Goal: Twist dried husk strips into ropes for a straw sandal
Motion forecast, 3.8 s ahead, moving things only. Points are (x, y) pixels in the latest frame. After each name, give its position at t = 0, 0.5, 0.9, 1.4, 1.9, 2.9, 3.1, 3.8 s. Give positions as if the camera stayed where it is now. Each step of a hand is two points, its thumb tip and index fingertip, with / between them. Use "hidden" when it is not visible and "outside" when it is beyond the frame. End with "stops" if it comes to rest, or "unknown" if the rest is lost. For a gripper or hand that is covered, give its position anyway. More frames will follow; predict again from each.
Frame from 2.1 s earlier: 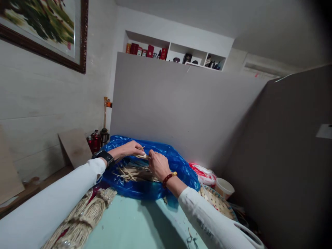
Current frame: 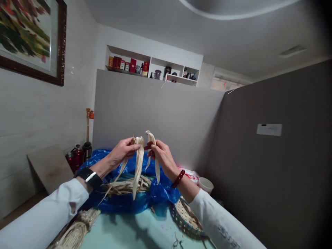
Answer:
long dried husk strip: (155, 154) (169, 171) (177, 202) (176, 207) (173, 207) (204, 199) (194, 210) (174, 223)
pale dried husk strip: (139, 167) (128, 177) (125, 187) (136, 196) (138, 200) (180, 195) (165, 204) (133, 217)
small bunch of husk strips: (123, 166) (135, 153) (139, 160) (141, 169) (143, 171) (130, 178) (133, 184) (121, 183)
left hand: (140, 143)/(141, 145) (144, 156)/(143, 153) (149, 164)/(144, 162) (151, 171)/(148, 165) (152, 175)/(150, 170) (125, 157)/(125, 158) (129, 162)/(128, 163) (150, 184)/(150, 185)
right hand: (151, 145)/(149, 146) (165, 153)/(158, 165) (165, 168)/(159, 187) (163, 176)/(164, 176) (153, 174)/(159, 172) (191, 156)/(188, 160) (173, 170)/(176, 175) (147, 174)/(150, 185)

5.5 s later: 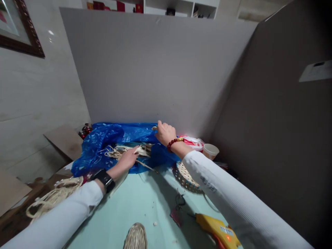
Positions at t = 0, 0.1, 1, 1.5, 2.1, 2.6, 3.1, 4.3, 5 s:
blue plastic bag: (126, 145) (127, 145) (131, 147) (124, 153) (124, 153) (130, 148) (125, 149) (137, 188) (137, 188)
long dried husk strip: (155, 129) (155, 131) (152, 159) (202, 203) (178, 186) (169, 160) (177, 158) outside outside
pale dried husk strip: (122, 178) (123, 175) (106, 220) outside outside (125, 148) hidden outside outside
right hand: (155, 131)/(157, 126) (155, 132)/(157, 128) (154, 164)/(155, 158) (176, 154)/(168, 162) (157, 153)/(153, 153) (155, 141)/(155, 138) (162, 130)/(162, 130) outside outside

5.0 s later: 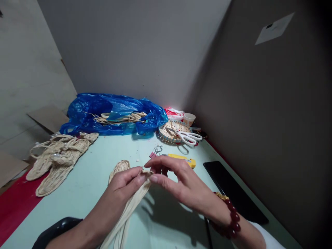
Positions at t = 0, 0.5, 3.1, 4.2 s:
long dried husk strip: (131, 206) (141, 204) (147, 187) (136, 200)
left hand: (150, 173)/(154, 182) (153, 181)/(148, 199) (151, 184)/(144, 205) (151, 181)/(147, 193)
right hand: (149, 176)/(145, 172) (149, 174)/(152, 181) (153, 184)/(154, 192) (157, 167)/(154, 170)

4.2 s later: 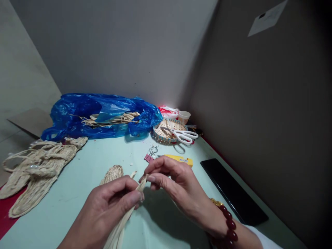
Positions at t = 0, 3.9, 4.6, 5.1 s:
long dried husk strip: (127, 214) hidden (129, 201) (118, 191)
right hand: (151, 173)/(148, 176) (174, 172)/(181, 181) (148, 203)/(142, 208) (161, 145)/(160, 148)

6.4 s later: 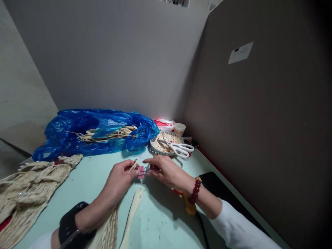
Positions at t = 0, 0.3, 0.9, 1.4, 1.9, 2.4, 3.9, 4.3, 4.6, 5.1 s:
long dried husk strip: (117, 207) (130, 170) (130, 168) (81, 198) (83, 195) (82, 195) (129, 170) (131, 170) (138, 167) (138, 168)
pink binder clip: (141, 172) (141, 173) (144, 165) (142, 166) (143, 166) (143, 168) (146, 164) stops
left hand: (144, 169)/(142, 171) (141, 171)/(141, 173) (135, 166)/(137, 167) (134, 167)/(137, 167) (133, 169)/(136, 169) (131, 170)/(138, 169) (135, 167)/(137, 170) (137, 168)/(138, 169) stops
right hand: (148, 174)/(142, 165) (144, 178)/(141, 169) (150, 168)/(150, 169) (150, 167)/(151, 170) (150, 168)/(151, 171) (150, 168)/(151, 174) (149, 169)/(148, 163) (149, 170)/(150, 168) (153, 172)/(153, 172) (152, 170)/(154, 175)

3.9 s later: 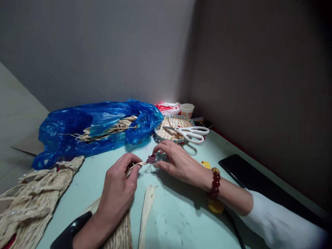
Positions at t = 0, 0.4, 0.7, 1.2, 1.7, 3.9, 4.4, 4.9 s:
long dried husk strip: (132, 168) (135, 167) (142, 163) (143, 164) (143, 168) hidden hidden (123, 245)
pink binder clip: (151, 159) (151, 159) (152, 161) (151, 161) (149, 165) hidden (125, 245) (141, 196)
right hand: (156, 163)/(154, 155) (157, 163)/(157, 161) (162, 164)/(163, 165) (161, 162)/(164, 168) (158, 168)/(163, 173) (149, 220)/(139, 198) (130, 236)/(138, 225) (167, 174)/(172, 177)

